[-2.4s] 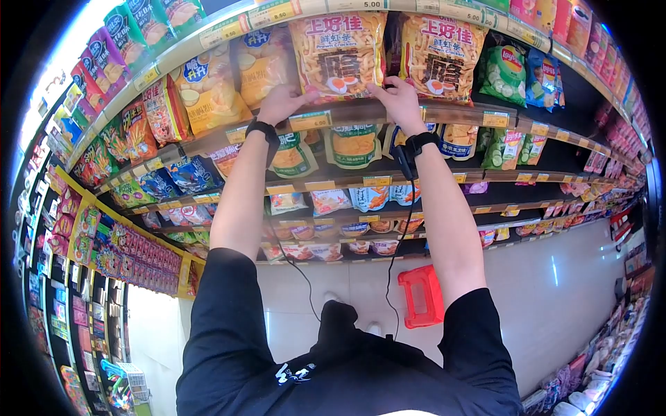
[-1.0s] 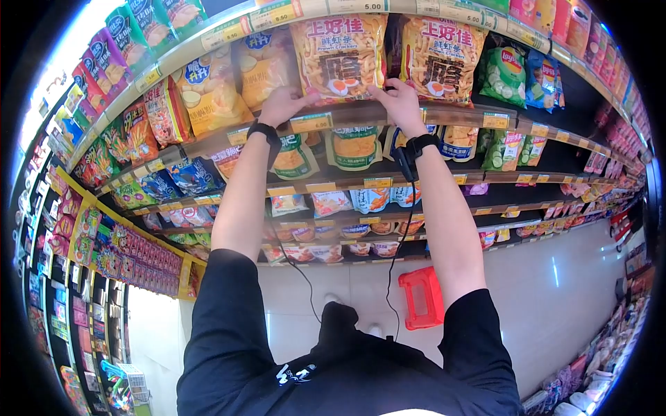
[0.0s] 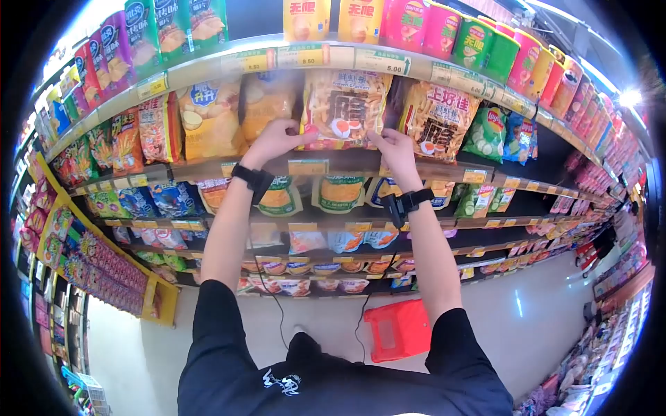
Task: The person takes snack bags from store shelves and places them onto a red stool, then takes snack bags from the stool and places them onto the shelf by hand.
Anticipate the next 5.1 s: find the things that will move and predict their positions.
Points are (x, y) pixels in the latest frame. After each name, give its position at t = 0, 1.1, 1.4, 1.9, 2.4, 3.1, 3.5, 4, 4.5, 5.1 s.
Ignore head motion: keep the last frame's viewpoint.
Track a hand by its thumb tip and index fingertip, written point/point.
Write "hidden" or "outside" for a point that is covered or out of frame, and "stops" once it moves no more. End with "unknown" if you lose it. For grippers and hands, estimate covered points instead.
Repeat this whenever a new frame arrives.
yellow Oishi prawn cracker bag: (344, 108) (341, 271) (341, 280) (361, 280) (396, 312) (423, 318) (422, 317) (427, 314) stops
left hand: (315, 136)/(296, 141) (281, 279)/(276, 268) (286, 279)/(286, 274) (310, 275)/(311, 274) (374, 295)/(373, 297) (414, 302)/(411, 300) (415, 307)/(413, 305) (361, 281)/(361, 280) (325, 222)/(324, 220) (383, 156)/(375, 144)
right hand: (370, 134)/(376, 141) (372, 246)/(375, 239) (370, 260)/(374, 254) (400, 268)/(400, 272) (436, 311)/(434, 317) (451, 322)/(449, 326) (449, 325)/(452, 326) (443, 303)/(440, 303) (443, 241)/(440, 238) (487, 108)/(488, 101)

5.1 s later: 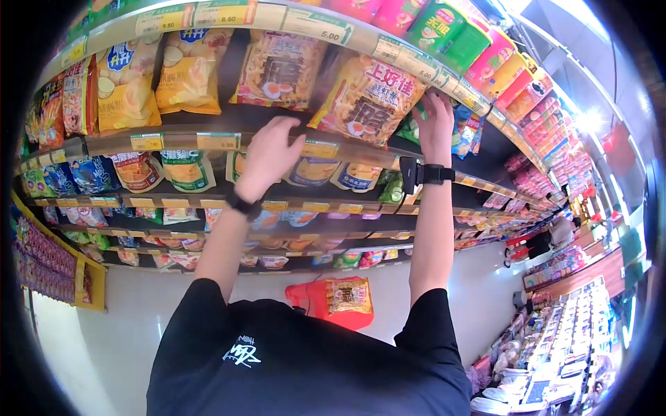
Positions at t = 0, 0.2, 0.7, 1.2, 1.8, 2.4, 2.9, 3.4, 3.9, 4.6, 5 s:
yellow Oishi prawn cracker bag: (371, 101) (374, 100) (375, 101) (338, 176) (304, 268) (314, 295) (284, 341) (259, 388) (309, 375) (390, 342) (366, 327)
left hand: (301, 134)/(295, 120) (319, 129)/(309, 119) (324, 125)/(313, 114) (307, 198)/(310, 160) (272, 283)/(266, 259) (291, 320)/(279, 296) (259, 362)/(252, 340) (242, 399)/(235, 380) (260, 389)/(253, 372) (368, 341)/(364, 339) (342, 319)/(338, 318)
right hand: (435, 96)/(437, 90) (430, 91)/(432, 83) (424, 107)/(426, 100) (416, 212)/(434, 205) (350, 270)/(357, 265) (359, 281)/(363, 274) (338, 339)/(345, 334) (302, 395)/(308, 393) (363, 375)/(363, 369) (417, 347)/(416, 344) (393, 333)/(390, 330)

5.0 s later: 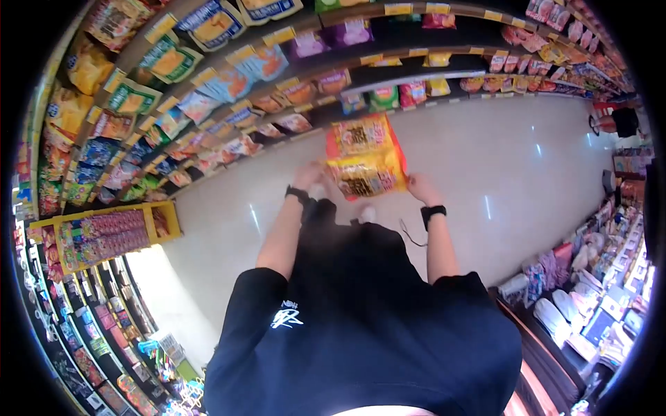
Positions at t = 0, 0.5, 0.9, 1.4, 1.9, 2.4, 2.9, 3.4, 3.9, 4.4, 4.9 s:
left hand: (324, 165)/(323, 164) (335, 160)/(334, 161) (343, 157)/(336, 152) (345, 162)/(336, 153) (298, 191)/(297, 185) (260, 276)/(262, 275) (223, 254)/(226, 249) (197, 273)/(201, 267) (182, 256)/(186, 252) (152, 205)/(154, 199) (137, 163)/(138, 157)
right hand: (408, 182)/(407, 178) (402, 169)/(403, 173) (400, 167)/(401, 164) (394, 162)/(401, 156) (408, 177)/(413, 172) (398, 198)/(396, 194) (368, 217)/(369, 210) (288, 222)/(291, 215) (247, 186)/(250, 178) (239, 141)/(241, 136) (203, 107)/(207, 102)

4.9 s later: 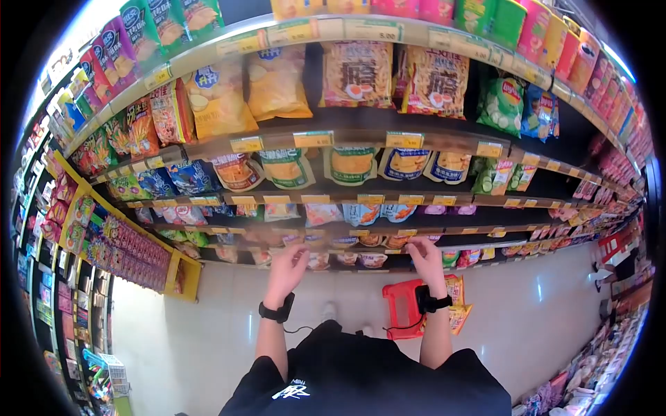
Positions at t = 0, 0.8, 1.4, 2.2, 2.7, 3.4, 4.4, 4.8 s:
yellow Oishi prawn cracker bag: (436, 83) (436, 83) (439, 85) (444, 94) (441, 95) (436, 100) (399, 211) (383, 257)
left hand: (306, 255)/(306, 248) (365, 146)/(364, 139) (407, 102)/(406, 107) (410, 105)/(405, 106) (411, 107)/(406, 108) (411, 114)/(403, 108) (335, 216)/(340, 201) (324, 256)/(326, 249)
right hand: (410, 246)/(411, 242) (447, 129)/(449, 123) (462, 64)/(466, 58) (489, 58)/(481, 52) (479, 62)/(478, 52) (461, 89)/(461, 80) (442, 229)/(460, 217) (422, 264)/(433, 253)

